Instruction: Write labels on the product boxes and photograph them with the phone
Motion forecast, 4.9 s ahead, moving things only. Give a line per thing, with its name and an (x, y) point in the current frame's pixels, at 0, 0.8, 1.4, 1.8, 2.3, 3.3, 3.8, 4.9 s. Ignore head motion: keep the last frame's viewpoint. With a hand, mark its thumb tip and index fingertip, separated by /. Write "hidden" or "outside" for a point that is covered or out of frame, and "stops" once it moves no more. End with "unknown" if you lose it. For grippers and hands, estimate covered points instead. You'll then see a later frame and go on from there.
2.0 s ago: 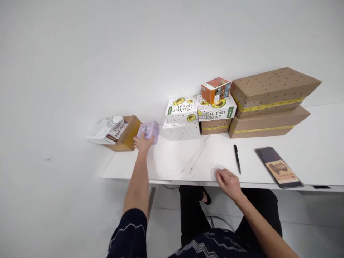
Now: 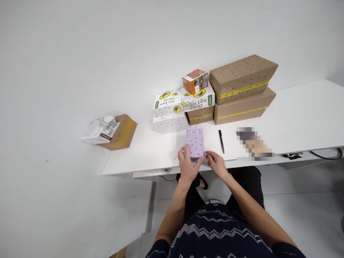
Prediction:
black pen: (221, 141) (221, 141) (221, 137) (221, 141) (233, 138) (210, 137) (209, 137) (212, 141)
left hand: (202, 157)/(188, 144) (193, 156)/(188, 149) (195, 155)/(189, 147) (198, 154)/(189, 146) (207, 158)/(206, 149) (204, 158)/(204, 150) (205, 158)/(204, 151) (202, 157)/(204, 151)
right hand: (208, 154)/(204, 152) (209, 151)/(205, 155) (217, 143)/(218, 142) (219, 145)/(222, 150) (217, 137)/(215, 136) (199, 138)/(201, 144) (199, 139)/(201, 144) (233, 140)/(242, 134)

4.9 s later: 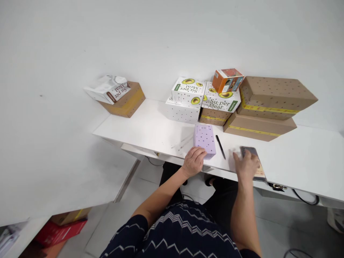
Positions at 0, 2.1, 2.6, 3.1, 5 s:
small purple dotted box: (205, 140) hidden hidden (201, 134) hidden
smartphone with picture on its case: (253, 161) (206, 158) (206, 158) (219, 158) (254, 164)
right hand: (235, 153)/(245, 151) (216, 152)/(200, 147) (216, 151)/(198, 145) (229, 153)/(215, 145) (232, 163)/(231, 159)

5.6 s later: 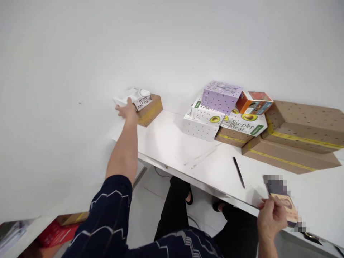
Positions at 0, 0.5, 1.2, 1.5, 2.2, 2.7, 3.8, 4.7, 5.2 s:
white chocolate Super Meal box: (134, 99) (164, 123) (214, 164) (218, 167) (221, 165) (221, 168) (220, 169) (221, 172) (221, 165)
right hand: (268, 198)/(267, 196) (265, 197)/(265, 196) (236, 193)/(232, 185) (223, 190)/(227, 176) (231, 182)/(231, 172) (235, 183)/(230, 177) (228, 190)/(229, 179) (231, 187)/(231, 177) (228, 183)/(229, 175)

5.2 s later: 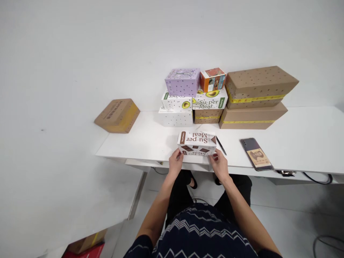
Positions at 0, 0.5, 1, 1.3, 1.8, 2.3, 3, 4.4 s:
black pen: (221, 145) (221, 146) (260, 138) (237, 132) (222, 132) (220, 132) (219, 132) (224, 145)
left hand: (183, 154)/(184, 150) (179, 151)/(179, 142) (198, 152)/(198, 146) (203, 152)/(205, 145) stops
right hand: (210, 156)/(211, 149) (221, 148)/(223, 147) (242, 141)/(245, 141) (223, 134)/(223, 133) (210, 136)/(209, 136) (208, 137)/(209, 138) (208, 137)/(209, 139) (248, 159)/(257, 154)

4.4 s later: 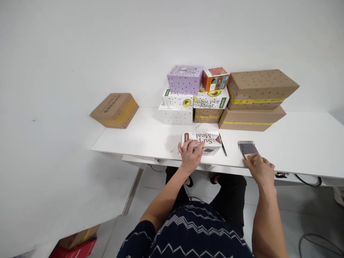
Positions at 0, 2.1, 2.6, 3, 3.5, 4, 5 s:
white chocolate Super Meal box: (201, 143) hidden hidden hidden (202, 144) (200, 143) (152, 105)
smartphone with picture on its case: (249, 153) (206, 167) (205, 166) (206, 166) (249, 148) (247, 150) (250, 154)
right hand: (244, 160)/(254, 155) (217, 159)/(194, 157) (216, 159)/(194, 156) (216, 159)/(195, 155) (244, 155)/(251, 148) (242, 153)/(248, 148) (195, 159)/(192, 157)

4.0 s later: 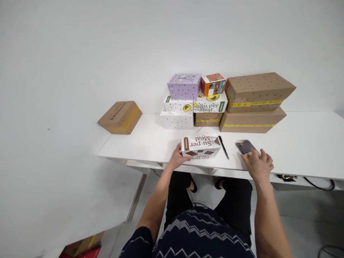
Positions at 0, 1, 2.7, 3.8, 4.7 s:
white chocolate Super Meal box: (200, 146) (154, 111) stops
brown BOPP cardboard box: (120, 117) (120, 117) (169, 146) (200, 148) (200, 145)
left hand: (192, 157)/(187, 145) (161, 125)/(151, 120) (157, 154)/(158, 145) (171, 152)/(172, 146) (169, 155)/(171, 148)
right hand: (244, 155)/(250, 150) (197, 162)/(194, 160) (192, 155)/(187, 150) unknown

